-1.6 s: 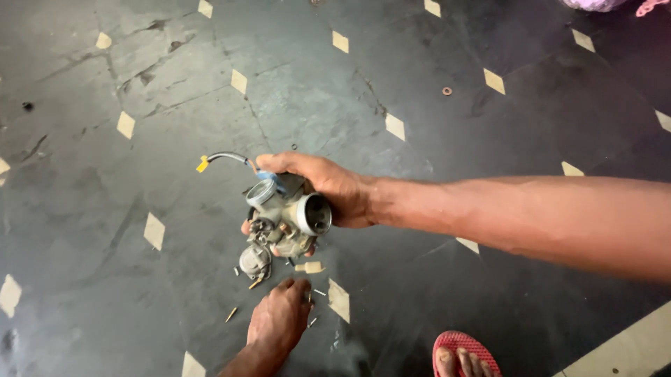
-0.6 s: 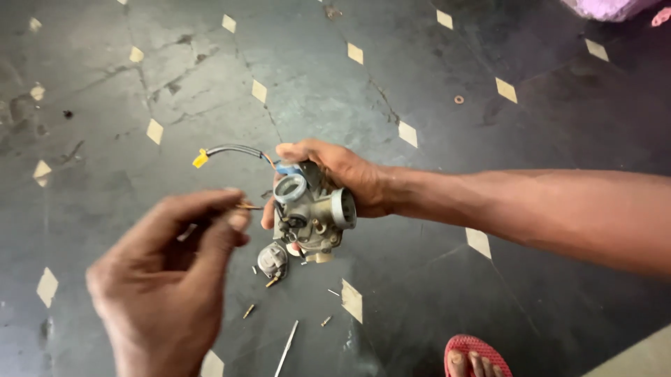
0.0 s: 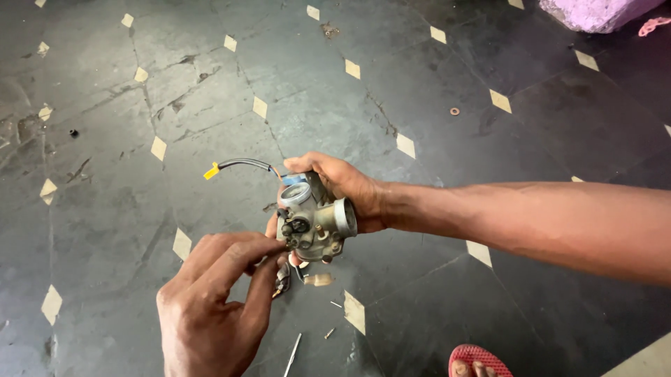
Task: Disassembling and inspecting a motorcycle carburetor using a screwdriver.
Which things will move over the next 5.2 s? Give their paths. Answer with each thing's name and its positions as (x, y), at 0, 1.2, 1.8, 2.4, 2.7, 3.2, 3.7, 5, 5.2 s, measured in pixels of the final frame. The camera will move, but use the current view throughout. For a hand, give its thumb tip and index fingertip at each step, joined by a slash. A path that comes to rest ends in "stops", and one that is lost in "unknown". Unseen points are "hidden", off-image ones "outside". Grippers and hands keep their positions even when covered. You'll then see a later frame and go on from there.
metal carburetor body: (312, 220) (307, 222) (311, 226) (312, 228) (322, 213) (330, 210) (330, 205) (327, 217) (327, 220)
brass needle screw: (286, 247) (286, 252) (258, 246) (231, 241) hidden hidden hidden hidden (229, 272)
left hand: (278, 254)/(278, 240) (283, 260)/(273, 241) (282, 263)/(283, 243) (220, 244)/(224, 238) (245, 270)/(260, 265) (298, 281)/(299, 277) (290, 250)/(291, 248) (285, 240)/(276, 238) (222, 249)/(236, 237)
right hand: (290, 160)/(278, 209) (284, 164)/(274, 210) (285, 166)/(275, 216) (289, 174)/(283, 217) (301, 155)/(286, 207) (310, 153)/(301, 190) (312, 147)/(299, 192) (302, 156)/(290, 201) (305, 160)/(293, 208)

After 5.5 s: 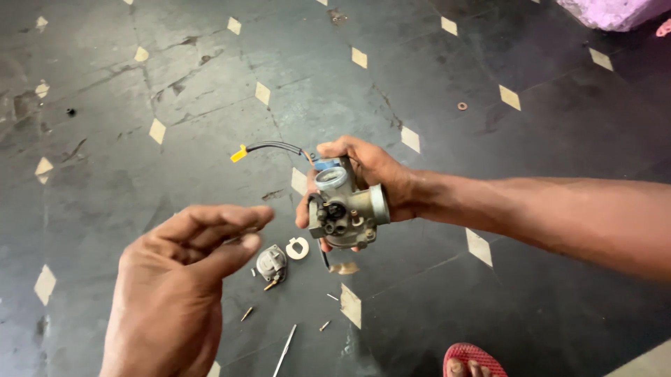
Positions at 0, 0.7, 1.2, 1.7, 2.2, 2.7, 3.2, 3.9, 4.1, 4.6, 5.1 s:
metal carburetor body: (346, 207) (346, 211) (345, 213) (342, 211) (341, 207) (341, 209) (339, 213) (339, 198) (343, 197) (362, 198) (352, 192)
brass needle screw: (247, 232) hidden hidden hidden (316, 231) hidden hidden hidden hidden hidden hidden
left hand: (244, 242)/(246, 218) (319, 247)/(323, 234) (322, 253)/(324, 226) (321, 243)/(321, 230) (317, 248)/(310, 224) (308, 248)/(313, 226) (294, 252)/(314, 230) (244, 288)/(244, 278) (239, 282)/(237, 266) (248, 316)/(247, 306) (320, 332)/(326, 318)
right hand: (322, 147)/(310, 194) (316, 150)/(309, 194) (313, 151)/(305, 198) (309, 151)/(302, 201) (314, 143)/(303, 198) (314, 145)/(304, 202) (311, 150)/(303, 199) (321, 135)/(311, 184) (325, 136)/(314, 184) (348, 131)/(334, 181) (349, 123)/(326, 169)

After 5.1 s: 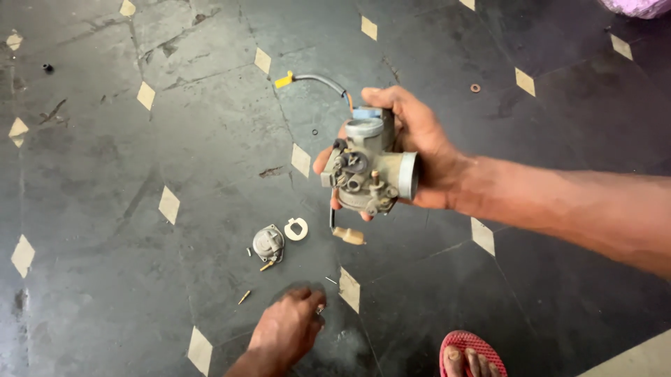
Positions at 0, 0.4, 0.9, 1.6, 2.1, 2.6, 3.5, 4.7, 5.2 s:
metal carburetor body: (368, 170) (357, 180) (357, 175) (353, 183) (350, 186) (351, 186) (350, 183) (351, 189) (353, 190)
short screw with spring: (320, 310) (322, 269) (325, 201) (327, 205) (329, 208) (332, 206) hidden (322, 212) (270, 212)
left hand: (317, 317)/(323, 302) (316, 310)/(320, 301) (311, 222)/(312, 201) (335, 214)/(323, 195) (332, 220)/(317, 197) (328, 220)/(323, 198) (325, 218)/(324, 190) (307, 221)/(317, 199) (243, 202)/(268, 208)
right hand: (370, 89)/(339, 142) (353, 106)/(333, 156) (349, 96)/(322, 150) (339, 108)/(315, 160) (340, 107)/(312, 164) (340, 108)/(315, 163) (340, 108)/(312, 162) (341, 111)/(317, 168) (344, 115)/(320, 169)

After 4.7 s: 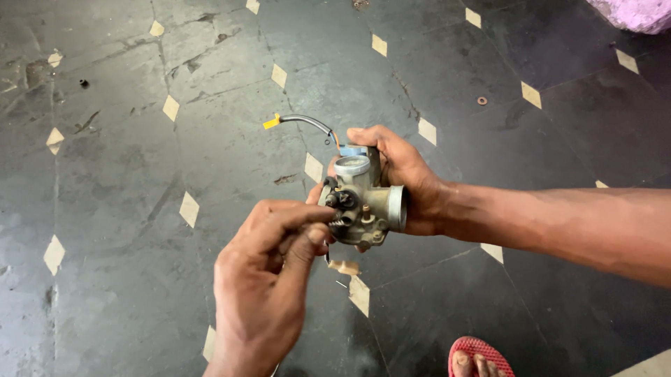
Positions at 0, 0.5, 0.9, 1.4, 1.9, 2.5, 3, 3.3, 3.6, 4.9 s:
metal carburetor body: (363, 201) (365, 202) (365, 204) (364, 213) (364, 218) (360, 209) (360, 212) (361, 213) (359, 212) (360, 206)
short screw with spring: (335, 223) (289, 222) (327, 223) hidden hidden (322, 223) hidden hidden hidden hidden
left hand: (322, 231)/(331, 211) (263, 212)/(286, 218) (323, 231)/(320, 213) (321, 244)/(327, 228) (317, 260)/(331, 238) (322, 227)/(314, 218) (352, 239)/(329, 232) (344, 247)/(335, 236) (337, 252)/(338, 230) (338, 237)/(338, 217)
right hand: (354, 129)/(332, 182) (357, 133)/(334, 182) (355, 137)/(335, 184) (349, 147)/(335, 191) (344, 156)/(339, 194) (350, 145)/(323, 201) (351, 143)/(328, 195) (351, 143)/(327, 195) (350, 142)/(328, 192) (350, 140)/(329, 187)

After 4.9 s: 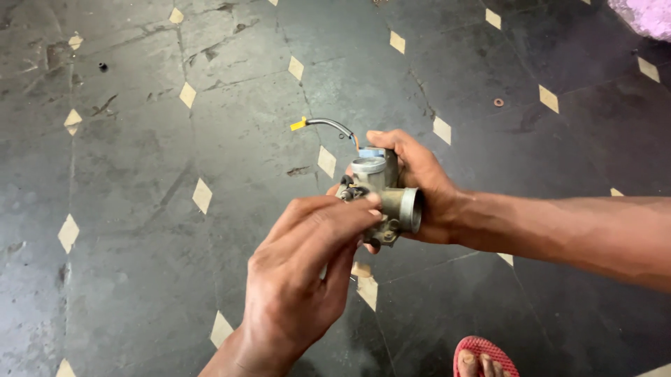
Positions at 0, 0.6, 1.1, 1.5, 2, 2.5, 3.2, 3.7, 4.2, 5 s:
metal carburetor body: (380, 199) (380, 202) (381, 204) (389, 209) (391, 213) (389, 178) (393, 161) (388, 166) (392, 161) (407, 159)
green-handled screwdriver: (269, 361) (269, 361) (269, 361) (269, 361) (269, 361) (269, 361) (269, 361) (269, 361) (324, 294) (273, 246)
short screw with spring: hidden hidden (285, 240) (263, 301) (240, 365) (344, 181) hidden hidden hidden hidden
left hand: (361, 228)/(365, 208) (363, 233)/(355, 211) (268, 243)/(283, 238) (245, 306)/(250, 312) (235, 360)/(238, 348) (338, 184)/(341, 170) (344, 172)/(361, 155) (304, 252)/(299, 236) (289, 306)/(297, 290) (242, 259)/(264, 226)
right hand: (373, 132)/(348, 179) (374, 133)/(352, 186) (378, 134)/(354, 181) (383, 143)/(363, 184) (377, 146)/(364, 189) (393, 113)/(365, 152) (398, 97)/(371, 134) (396, 97)/(369, 127) (398, 91)/(378, 127) (407, 91)/(386, 129)

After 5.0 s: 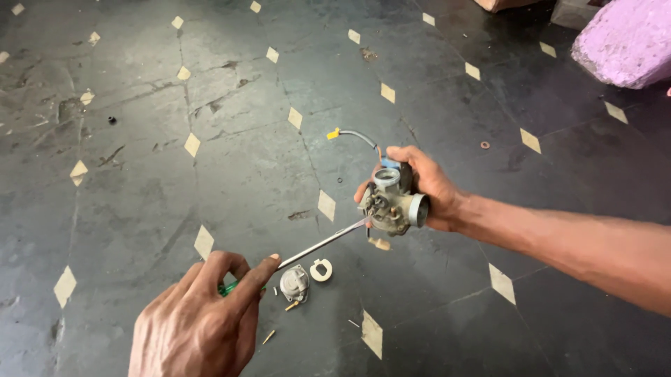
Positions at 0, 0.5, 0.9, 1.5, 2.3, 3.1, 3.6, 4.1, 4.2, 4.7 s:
metal carburetor body: (393, 202) (393, 214) (392, 222) (396, 217) (393, 219) (391, 218) (382, 214) (375, 221) stops
green-handled screwdriver: (294, 259) (294, 263) (295, 268) (301, 257) (305, 261) (304, 258) (330, 359) hidden hidden hidden
left hand: (250, 292)/(271, 261) (250, 292)/(271, 265) (243, 299)/(274, 270) (259, 286)/(276, 248) (278, 294)/(272, 264) (270, 290)/(268, 270) (301, 354)/(309, 344) (342, 252)/(345, 243) (345, 246)/(349, 237) (329, 254)/(340, 237)
right hand: (390, 147)/(374, 177) (384, 163)/(374, 193) (380, 172)/(375, 196) (382, 168)/(374, 203) (380, 172)/(374, 204) (378, 169)/(373, 199) (371, 165)/(365, 188) (361, 169)/(352, 204) stops

